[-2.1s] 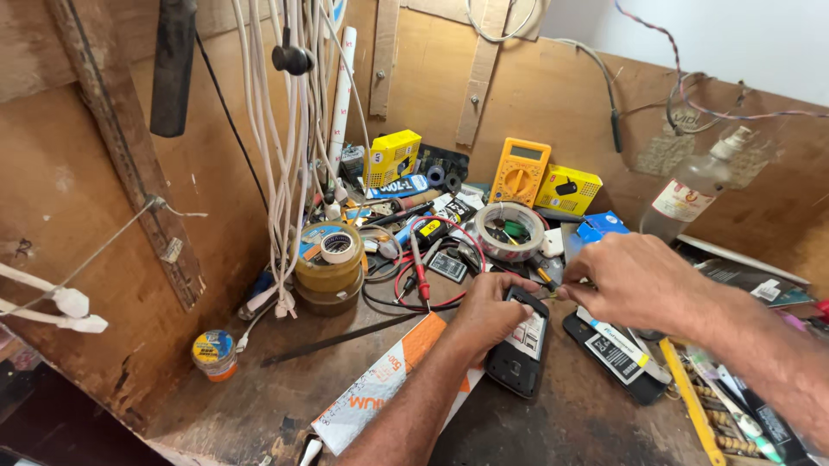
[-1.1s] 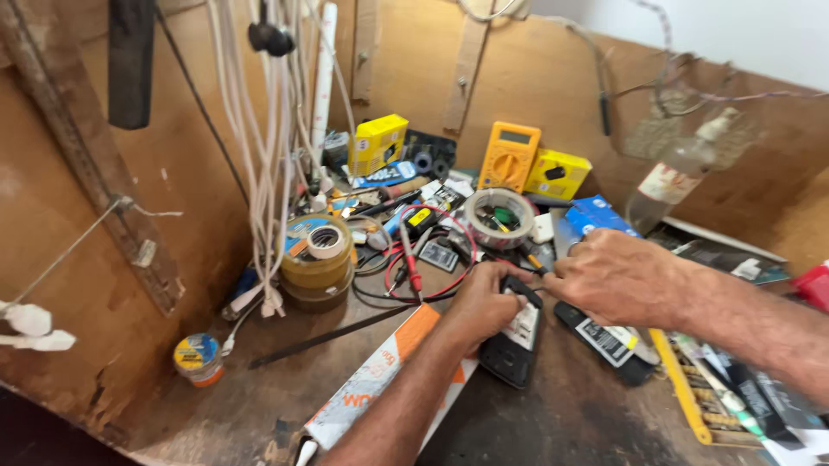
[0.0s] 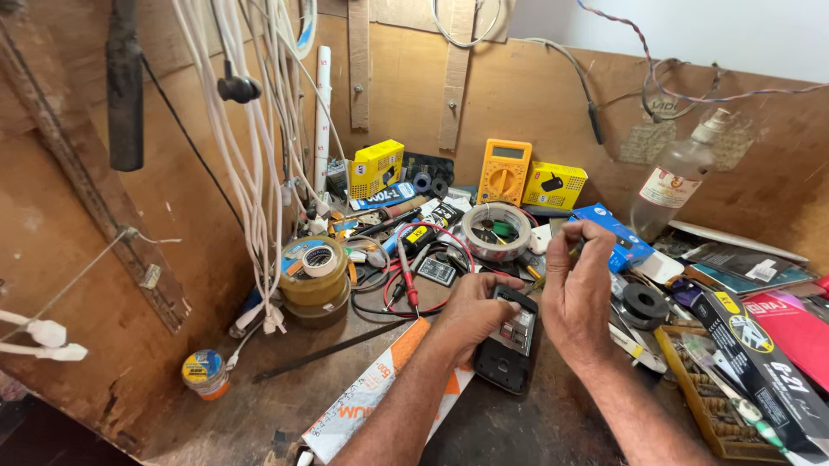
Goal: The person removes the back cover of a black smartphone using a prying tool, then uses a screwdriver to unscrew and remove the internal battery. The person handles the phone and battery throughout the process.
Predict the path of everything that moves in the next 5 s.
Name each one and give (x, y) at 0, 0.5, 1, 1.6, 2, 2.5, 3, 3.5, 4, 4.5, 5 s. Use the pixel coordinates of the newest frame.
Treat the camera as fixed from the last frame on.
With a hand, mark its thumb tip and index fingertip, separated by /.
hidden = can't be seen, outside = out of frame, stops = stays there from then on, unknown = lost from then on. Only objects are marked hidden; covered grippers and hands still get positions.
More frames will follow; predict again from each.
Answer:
right hand: (553, 241)/(566, 228) (552, 250)/(576, 217) (549, 254)/(574, 217) (554, 254)/(579, 215) (552, 257)/(579, 218) (555, 252)/(577, 216) (559, 255)/(584, 215) (548, 260)/(582, 215) (569, 259)/(608, 216) (558, 261)/(599, 219) (551, 262)/(582, 217)

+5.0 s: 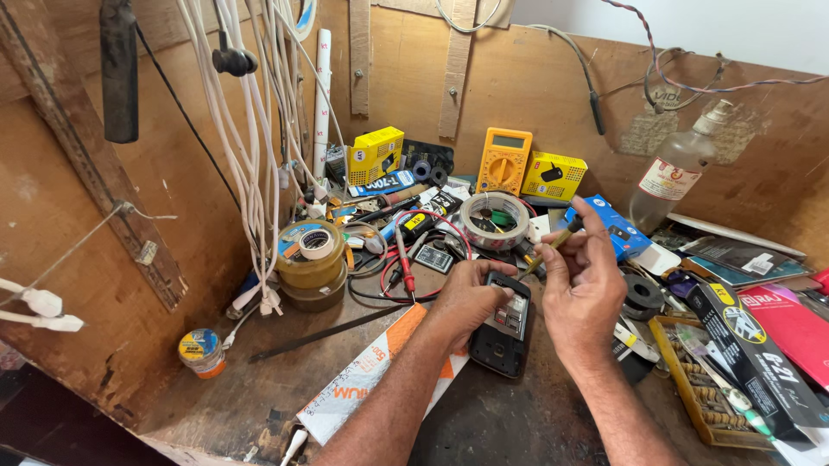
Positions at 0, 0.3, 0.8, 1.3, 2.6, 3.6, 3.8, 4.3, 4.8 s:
black smartphone: (503, 324) (503, 323) (501, 323) (502, 323) hidden hidden (529, 232) (485, 314) (480, 310)
brass-colored precision screwdriver: (549, 247) (549, 250) (552, 247) (575, 248) (609, 249) (606, 253) (604, 249) (593, 243) (585, 242)
left hand: (513, 296)/(517, 274) (511, 294)/(516, 274) (511, 293)/(517, 273) (511, 295)/(516, 272) (537, 281)/(541, 280) (528, 282)/(536, 277) (524, 234)/(537, 217) (496, 287)/(503, 275) (485, 281)/(488, 268)
right hand: (543, 247)/(575, 201) (546, 243)/(576, 204) (551, 244)/(585, 201) (568, 244)/(612, 200) (600, 246)/(641, 216) (596, 246)/(637, 214) (596, 247)/(636, 216) (586, 246)/(616, 218) (582, 237)/(606, 227)

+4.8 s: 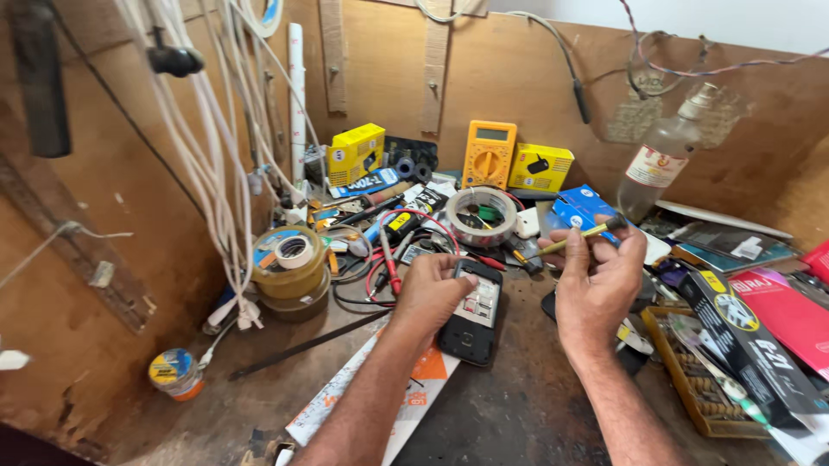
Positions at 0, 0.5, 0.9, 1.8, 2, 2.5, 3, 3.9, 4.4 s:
brass-colored precision screwdriver: (578, 237) (513, 224) (507, 228) (500, 231) (496, 231) (492, 231) (497, 232) (496, 230) (510, 229)
right hand: (574, 232)/(598, 221) (499, 232)/(542, 182) (495, 236)/(533, 188) (487, 240)/(521, 189) (480, 242)/(519, 187) (474, 239)/(510, 187) (479, 238)/(519, 188) (483, 234)/(513, 185) (493, 235)/(517, 207)

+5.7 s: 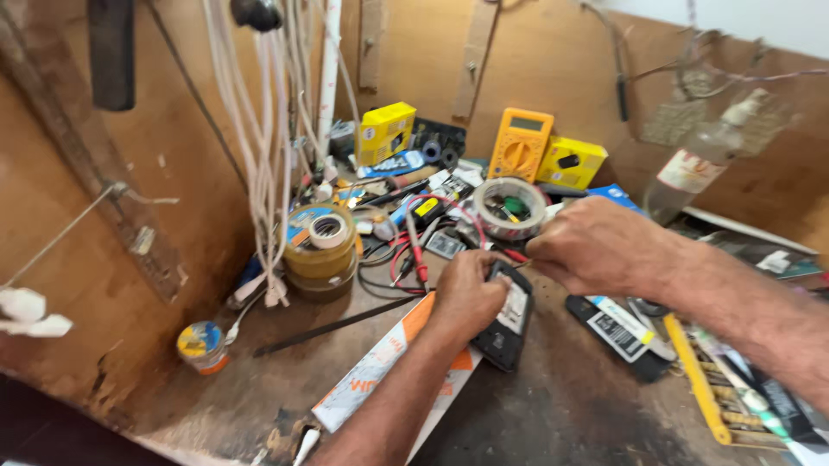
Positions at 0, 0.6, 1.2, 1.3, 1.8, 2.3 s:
brass-colored precision screwdriver: hidden (545, 262) (549, 257) (549, 256) (554, 250) (551, 229)
left hand: (507, 282)/(506, 268) (510, 286)/(514, 277) (512, 290)/(519, 281) (510, 289)/(521, 280) (503, 279)/(508, 267) (499, 279)/(501, 264)
right hand: (537, 275)/(546, 264) (540, 275)/(551, 275) (556, 286)/(559, 281) (554, 284)/(556, 278) (540, 207)/(571, 202) (527, 215)/(569, 188)

